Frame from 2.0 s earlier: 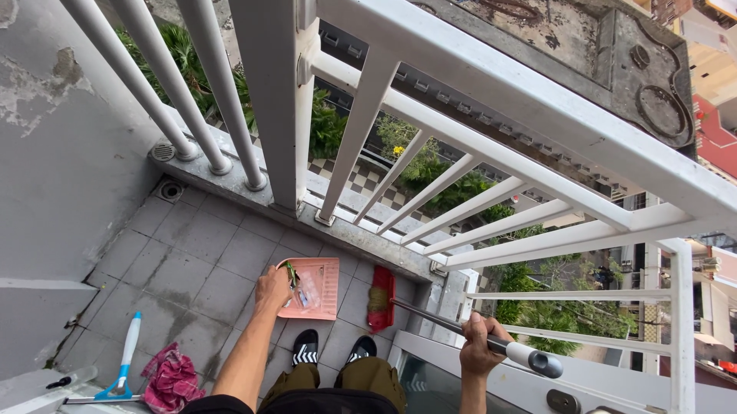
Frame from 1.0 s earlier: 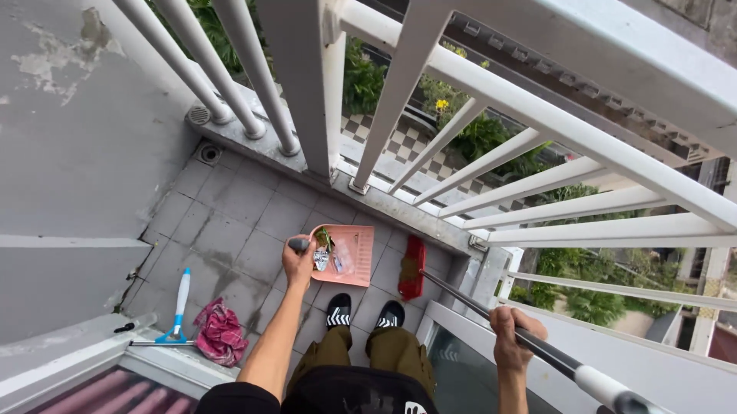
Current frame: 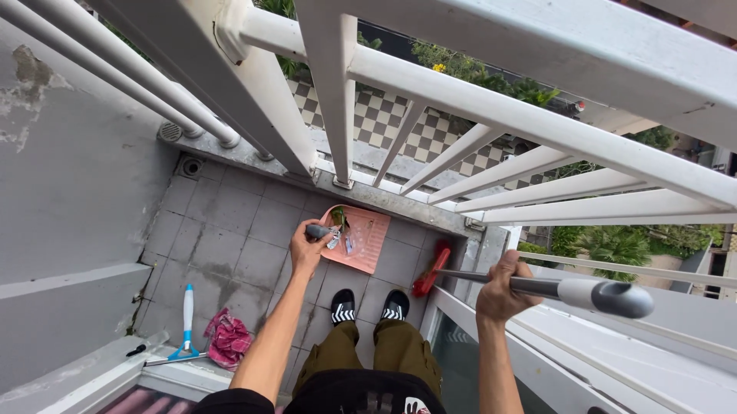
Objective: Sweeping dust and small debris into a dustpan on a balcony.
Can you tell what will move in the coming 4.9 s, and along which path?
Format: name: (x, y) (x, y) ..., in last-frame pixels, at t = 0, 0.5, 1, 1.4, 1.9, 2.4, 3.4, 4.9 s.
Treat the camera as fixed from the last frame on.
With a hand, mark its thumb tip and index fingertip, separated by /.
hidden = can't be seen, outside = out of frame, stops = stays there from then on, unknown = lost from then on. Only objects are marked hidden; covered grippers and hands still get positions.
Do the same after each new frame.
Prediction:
pink long-handled dustpan: (356, 238) (356, 247) (355, 251) (354, 245) (352, 243) (349, 237) (344, 246) (303, 244)
red broom with metal handle: (474, 277) (441, 280) (403, 301) (421, 299) (453, 295) (457, 289) (384, 303) (416, 299)
left hand: (333, 237)/(322, 223) (330, 235)/(322, 224) (336, 239)/(327, 228) (328, 239)/(307, 223) (308, 234)/(299, 226) (314, 231)/(303, 222) (335, 242)/(327, 230) (261, 240)/(252, 231)
right hand: (513, 250)/(498, 282) (459, 264)/(452, 288) (418, 304)/(424, 323) (446, 297)/(436, 322) (475, 282)/(472, 314) (474, 276)/(473, 305) (377, 310)/(388, 336) (445, 298)/(433, 312)

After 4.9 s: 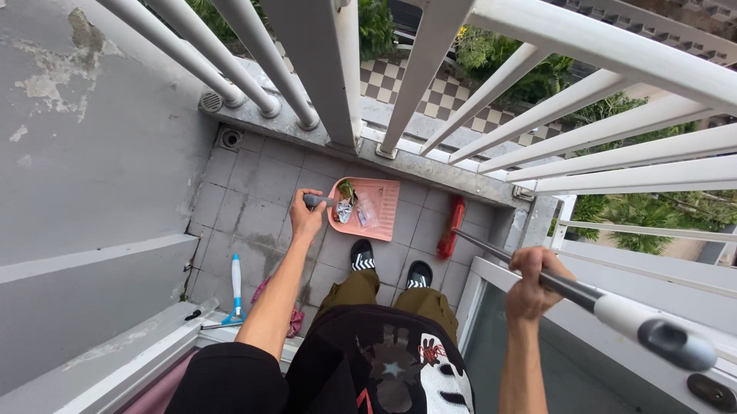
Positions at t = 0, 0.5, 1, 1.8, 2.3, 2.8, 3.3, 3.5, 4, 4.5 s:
pink long-handled dustpan: (365, 208) (373, 203) (379, 200) (376, 201) (376, 201) (375, 204) stops
red broom with metal handle: (502, 255) (511, 254) (481, 246) (422, 244) (432, 245) (501, 259) (523, 263) (515, 257) (465, 244) (432, 243)
left hand: (324, 203)/(317, 194) (342, 192)/(335, 182) (354, 191)/(347, 182) (353, 193)/(344, 184) (345, 195)/(338, 186) stops
right hand: (537, 253)/(519, 269) (547, 259)/(533, 274) (500, 240)/(496, 272) (414, 250)/(433, 278) (442, 252)/(450, 284) (545, 252)/(538, 285) (563, 251)/(550, 276) (542, 237)/(532, 261) (474, 233)/(475, 261) (437, 243)/(453, 272)

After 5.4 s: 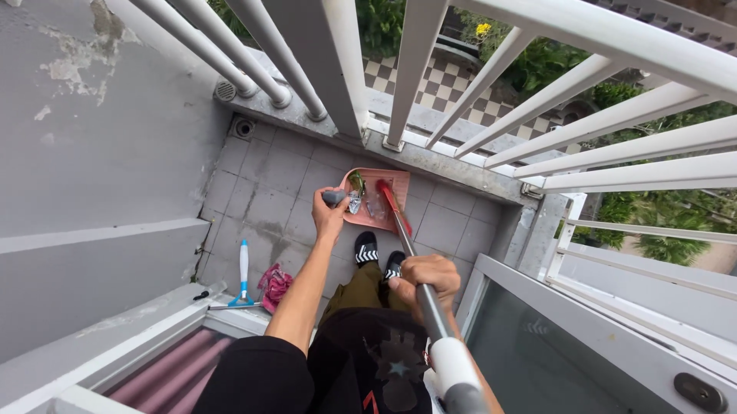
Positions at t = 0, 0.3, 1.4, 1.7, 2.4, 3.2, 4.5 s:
pink long-handled dustpan: (375, 199) (369, 198) (326, 171) (314, 170) (322, 170) (309, 172) (292, 172)
red broom with metal handle: (410, 252) (416, 258) (426, 213) (376, 200) (302, 193) (341, 194) (261, 188)
left hand: (349, 199)/(335, 189) (332, 202)/(321, 193) (299, 159)/(289, 148) (295, 161)/(282, 151) (295, 164)/(283, 155) (270, 167)/(260, 160) (266, 164)/(254, 157)
right hand: (392, 273)/(418, 294) (408, 275)/(428, 301) (446, 207)/(443, 233) (385, 200)/(385, 224) (273, 218)/(296, 237) (364, 203)/(366, 226) (237, 219)/(266, 232)

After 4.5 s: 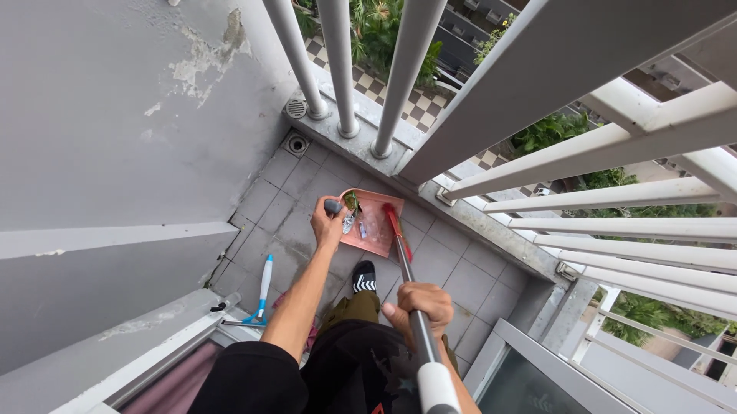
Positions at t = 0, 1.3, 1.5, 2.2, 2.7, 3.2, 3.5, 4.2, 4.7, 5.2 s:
pink long-handled dustpan: (371, 221) (368, 216) (371, 213) (372, 213) (371, 213) (366, 214) (365, 214) (351, 218) (355, 218) (360, 219)
red broom with metal handle: (408, 273) (471, 282) (466, 278) (456, 268) (457, 272) (478, 297) (490, 305) (505, 296) (447, 281) (396, 289)
left hand: (347, 208)/(337, 198) (341, 198)/(331, 189) (344, 200)/(335, 190) (348, 205)/(340, 194) (343, 207)/(334, 196) (331, 207)/(321, 196) (323, 206)/(315, 195) (311, 208)/(301, 198) (322, 209)/(313, 199) (329, 212)/(319, 203)
right hand: (381, 301)/(404, 319) (504, 289)/(494, 301) (468, 290)/(479, 303) (474, 264)/(478, 297) (490, 280)/(484, 305) (536, 333)/(538, 368) (536, 335)/(541, 376) (523, 299)/(524, 323) (443, 300)/(451, 320) (362, 337)/(387, 346)

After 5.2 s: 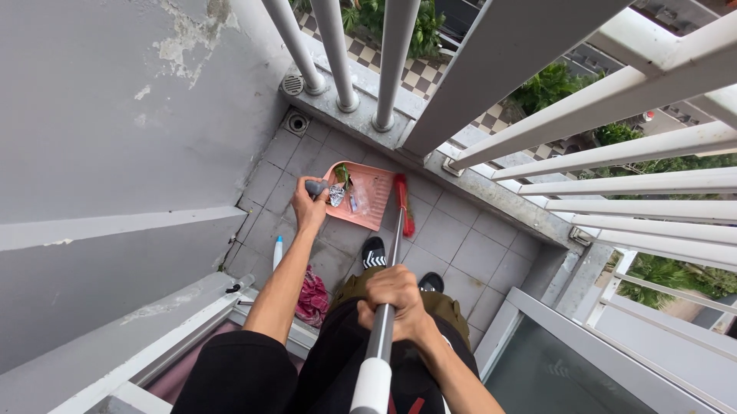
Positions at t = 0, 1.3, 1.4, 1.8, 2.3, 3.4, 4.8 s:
pink long-handled dustpan: (359, 194) (368, 189) (372, 187) (374, 182) (367, 175) (357, 174) (314, 157)
red broom with metal handle: (394, 255) (490, 254) (506, 253) (502, 235) (458, 215) (375, 220) (392, 176)
left hand: (328, 189)/(317, 180) (336, 186)/(325, 177) (338, 184)/(327, 175) (344, 180)/(333, 170) (353, 171)/(342, 159) (355, 174)/(344, 159) (292, 149)/(279, 141)
right hand: (363, 303)/(388, 311) (515, 265)/(524, 302) (533, 258)/(541, 297) (516, 241)/(532, 273) (457, 228)/(479, 255) (355, 265)/(381, 280) (409, 182)/(418, 206)

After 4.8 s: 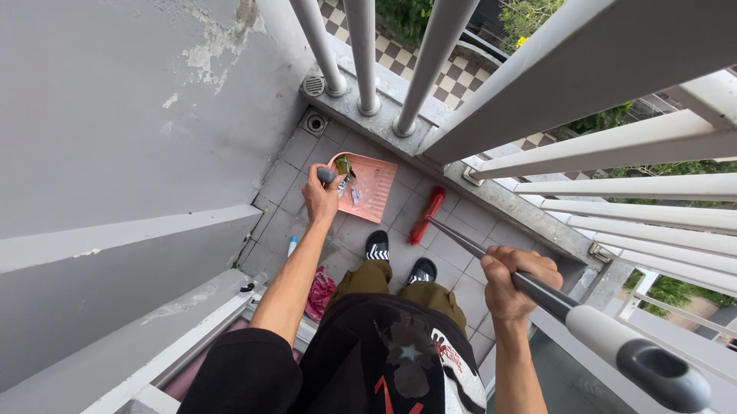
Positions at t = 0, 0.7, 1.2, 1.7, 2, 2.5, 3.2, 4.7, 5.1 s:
pink long-handled dustpan: (363, 186) (364, 187) (364, 188) (363, 189) (365, 190) (363, 190) (363, 190) (351, 202) (349, 204)
red broom with metal handle: (472, 247) (439, 236) (427, 241) (418, 247) (434, 253) (464, 257) (435, 244) (469, 276) (456, 274)
left hand: (341, 177)/(328, 169) (346, 180)/(334, 170) (346, 182)/(334, 172) (346, 184)/(334, 174) (343, 183)/(331, 175) (342, 184)/(330, 176) (343, 186)/(331, 177) (310, 201)/(297, 194) (317, 205)/(303, 199)
right hand: (493, 257)/(501, 283) (441, 252)/(461, 278) (428, 263)/(448, 286) (420, 276)/(446, 298) (450, 281)/(464, 307) (484, 269)/(497, 297) (440, 262)/(459, 288) (491, 294)/(508, 323) (461, 295)/(477, 317)

